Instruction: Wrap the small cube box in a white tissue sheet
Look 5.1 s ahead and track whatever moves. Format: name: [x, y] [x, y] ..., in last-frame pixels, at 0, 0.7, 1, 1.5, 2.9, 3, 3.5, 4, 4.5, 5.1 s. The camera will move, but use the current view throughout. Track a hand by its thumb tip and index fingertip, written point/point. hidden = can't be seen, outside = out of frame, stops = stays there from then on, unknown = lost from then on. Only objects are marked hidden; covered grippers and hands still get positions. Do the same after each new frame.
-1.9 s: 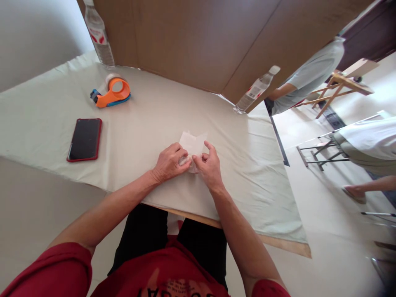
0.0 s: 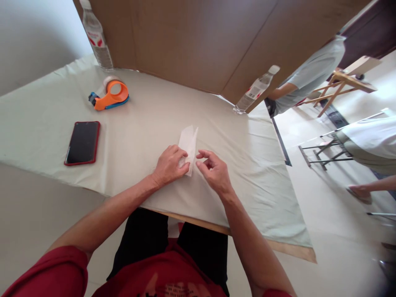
white translucent wrapping sheet: [188, 148] [189, 151] [188, 150] [189, 149] [188, 148] [188, 148] [185, 153] [184, 165] [182, 166] [183, 159]
left hand: [185, 162]/[186, 158] [187, 163]/[193, 151] [187, 163]/[194, 156] [186, 164]/[196, 158] [187, 162]/[192, 157] [187, 162]/[191, 158] [187, 160]/[179, 138] [186, 162]/[183, 158] [179, 168]/[189, 158] [185, 150]/[178, 158]
right hand: [197, 162]/[196, 151] [194, 149]/[186, 145] [195, 147]/[189, 143] [197, 145]/[186, 144] [190, 134]/[194, 135] [191, 133]/[195, 135] [191, 141]/[193, 142] [189, 173]/[186, 171] [188, 173]/[185, 173] [179, 167]/[187, 142]

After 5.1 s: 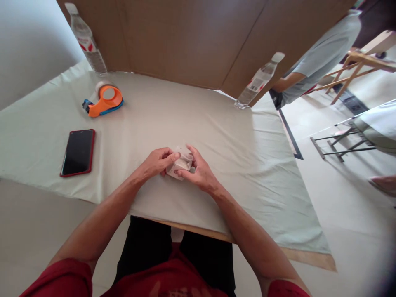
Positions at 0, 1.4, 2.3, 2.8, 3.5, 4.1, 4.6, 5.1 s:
white translucent wrapping sheet: [181, 163] [182, 168] [178, 173] [177, 173] [181, 166] stops
left hand: [181, 154]/[175, 162] [183, 166]/[185, 163] [180, 165]/[180, 164] [176, 164]/[179, 163] [173, 155]/[174, 148] [179, 168]/[180, 146] [177, 164]/[178, 143] [178, 165]/[180, 145]
right hand: [177, 172]/[185, 144] [182, 167]/[183, 156] [182, 165]/[176, 166] [185, 169]/[180, 168] [183, 173]/[184, 148] [184, 173]/[189, 146] [187, 169]/[188, 149] [186, 154]/[183, 156]

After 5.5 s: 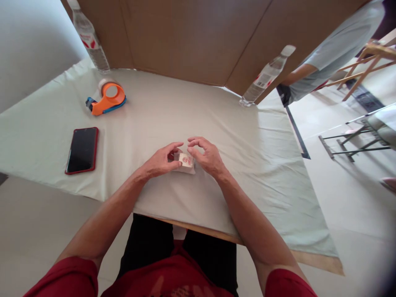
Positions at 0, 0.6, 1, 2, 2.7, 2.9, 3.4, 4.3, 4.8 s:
small cream cube box with red logo: [186, 162] [186, 170] [183, 185] [183, 187] [185, 181] [186, 174] [188, 165] [188, 165] [237, 151]
white translucent wrapping sheet: [186, 163] [186, 164] [185, 170] [189, 168] [187, 162] [187, 159] [188, 151] [186, 166] [187, 164]
left hand: [181, 163]/[183, 145] [182, 166]/[188, 145] [181, 160]/[177, 156] [176, 151]/[181, 147] [172, 151]/[171, 152] [172, 149]/[168, 144] [165, 142]/[159, 130] [173, 156]/[174, 157] [174, 166]/[182, 156]
right hand: [190, 148]/[188, 148] [190, 146]/[188, 151] [190, 139]/[191, 145] [205, 149]/[204, 156] [209, 144]/[208, 151] [212, 144]/[210, 147] [213, 148]/[221, 137] [198, 167]/[198, 157] [235, 154]/[239, 145]

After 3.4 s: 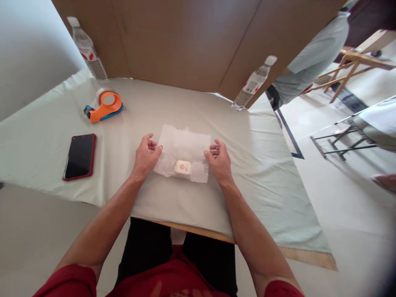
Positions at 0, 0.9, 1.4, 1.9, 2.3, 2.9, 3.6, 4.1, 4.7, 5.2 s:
small cream cube box with red logo: [183, 167] [183, 167] [229, 153] [233, 155] [233, 155] [233, 155] [216, 183] [186, 162] stops
white translucent wrapping sheet: [183, 153] [181, 168] [183, 167] [181, 166] [185, 162] [182, 162] [184, 171] [183, 174] [182, 173] [184, 163]
left hand: [160, 146]/[154, 135] [168, 159]/[169, 160] [170, 169]/[177, 159] [171, 167]/[175, 158] [174, 174]/[176, 158] [174, 184]/[175, 156] [173, 185]/[168, 164] [173, 184]/[175, 149] stops
right hand: [206, 150]/[214, 139] [192, 169]/[192, 160] [228, 156]/[232, 147] [197, 163]/[201, 147] [200, 157]/[200, 145] [194, 181]/[195, 162] [215, 187]/[207, 176] [182, 164]/[182, 151] [186, 171]/[182, 156] [184, 171]/[183, 150]

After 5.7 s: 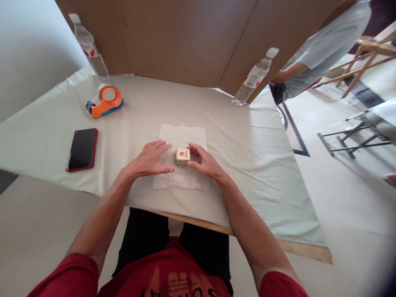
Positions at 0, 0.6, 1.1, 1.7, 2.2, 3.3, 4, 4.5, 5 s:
white translucent wrapping sheet: [182, 157] [182, 153] [183, 145] [184, 147] stops
left hand: [172, 169]/[170, 147] [171, 167]/[173, 169] [178, 157]/[176, 157] [183, 153]/[178, 157] [181, 154]/[178, 157] [164, 154]/[156, 155] [169, 156]/[163, 156] [172, 151]/[167, 152] [169, 153]/[162, 156]
right hand: [185, 162]/[185, 144] [188, 174]/[188, 156] [190, 154]/[192, 156] [190, 154]/[194, 157] [192, 152]/[195, 149] [177, 162]/[176, 159] [178, 162]/[176, 160] stops

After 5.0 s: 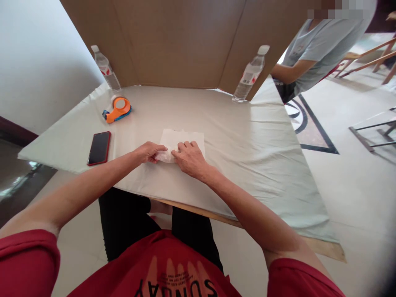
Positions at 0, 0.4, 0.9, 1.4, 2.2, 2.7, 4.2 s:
white translucent wrapping sheet: [181, 145] [182, 146] [186, 145] [187, 145] [190, 146] [189, 147] [183, 142]
left hand: [169, 149]/[163, 152] [169, 152]/[166, 149] [172, 146]/[172, 147] [177, 154]/[180, 151] [177, 156]/[182, 146] [178, 155]/[185, 151] [179, 155]/[184, 154]
right hand: [178, 156]/[176, 156] [178, 157]/[176, 156] [177, 158]/[177, 151] [185, 157]/[180, 153] [199, 154]/[205, 149] [196, 152]/[203, 142] [185, 151]/[186, 143]

